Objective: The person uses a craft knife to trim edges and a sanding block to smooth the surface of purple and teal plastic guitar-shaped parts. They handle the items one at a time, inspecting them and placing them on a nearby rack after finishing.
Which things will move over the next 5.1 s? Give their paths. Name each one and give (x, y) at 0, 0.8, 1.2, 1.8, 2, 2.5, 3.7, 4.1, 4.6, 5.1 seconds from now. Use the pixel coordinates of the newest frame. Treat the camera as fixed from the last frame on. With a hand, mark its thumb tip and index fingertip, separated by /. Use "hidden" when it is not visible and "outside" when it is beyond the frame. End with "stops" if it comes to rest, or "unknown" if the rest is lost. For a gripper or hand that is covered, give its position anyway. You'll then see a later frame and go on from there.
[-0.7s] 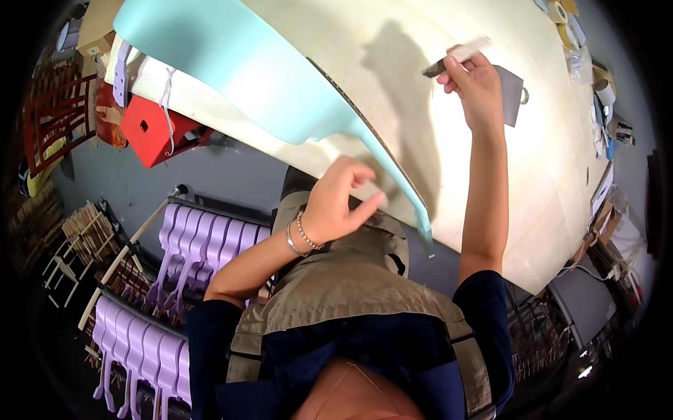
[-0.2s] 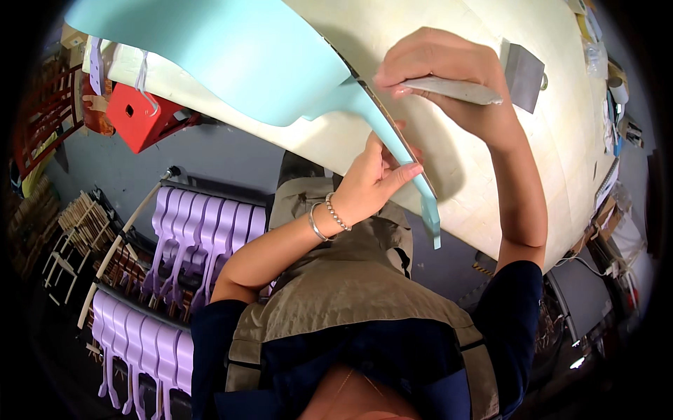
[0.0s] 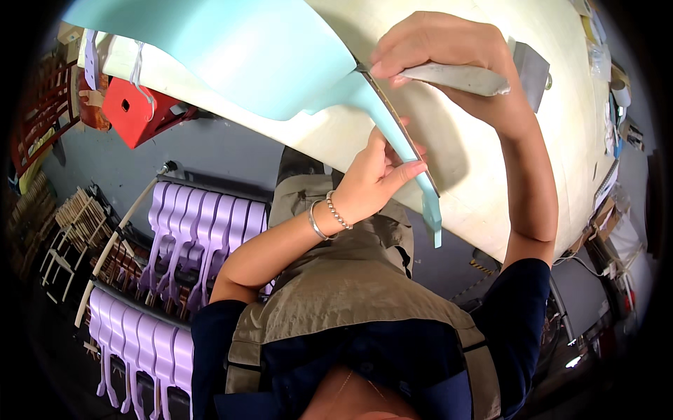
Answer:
teal guitar: (263, 61) (270, 67) (272, 69) (256, 66) (261, 61) (258, 59) (292, 73) (291, 71) (291, 79) (290, 68)
craft knife with white wrapped handle: (440, 76) (444, 82) (441, 101) (470, 143) (448, 49) stops
gray and blue sanding block: (531, 76) (531, 76) (531, 76) (531, 76) (531, 76) (497, 102) (418, 106) (404, 94) (434, 151) (480, 190)
left hand: (416, 166)/(406, 121) (417, 166)/(404, 122) (416, 164)/(404, 121) (416, 166)/(401, 122) (389, 119)/(371, 90) (341, 169)/(339, 145) (311, 3)/outside (316, 11)/outside (344, 16)/(309, 5) (305, 21)/outside
right hand: (401, 83)/(392, 75) (407, 93)/(402, 84) (408, 112)/(401, 94) (443, 138)/(442, 130) (456, 72)/(469, 60) (461, 111)/(504, 73) (380, 127)/(409, 78) (375, 124)/(404, 74) (403, 158)/(428, 116) (470, 188)/(488, 162)

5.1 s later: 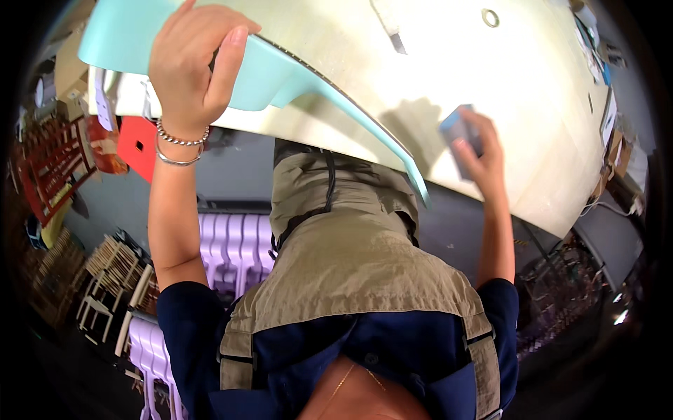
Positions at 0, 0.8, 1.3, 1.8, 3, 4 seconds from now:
teal guitar: (252, 71) (338, 155) (358, 352) (341, 387) (346, 379) (339, 391)
gray and blue sanding block: (462, 136) (488, 122) stops
left hand: (244, 36)/(250, 19) (294, 202)/(360, 219) (326, 356)/(384, 364) (364, 356)/(410, 361) (384, 314)/(419, 317) (373, 297)/(405, 297)
right hand: (452, 138)/(461, 109) (396, 236)/(423, 219) outside outside outside outside

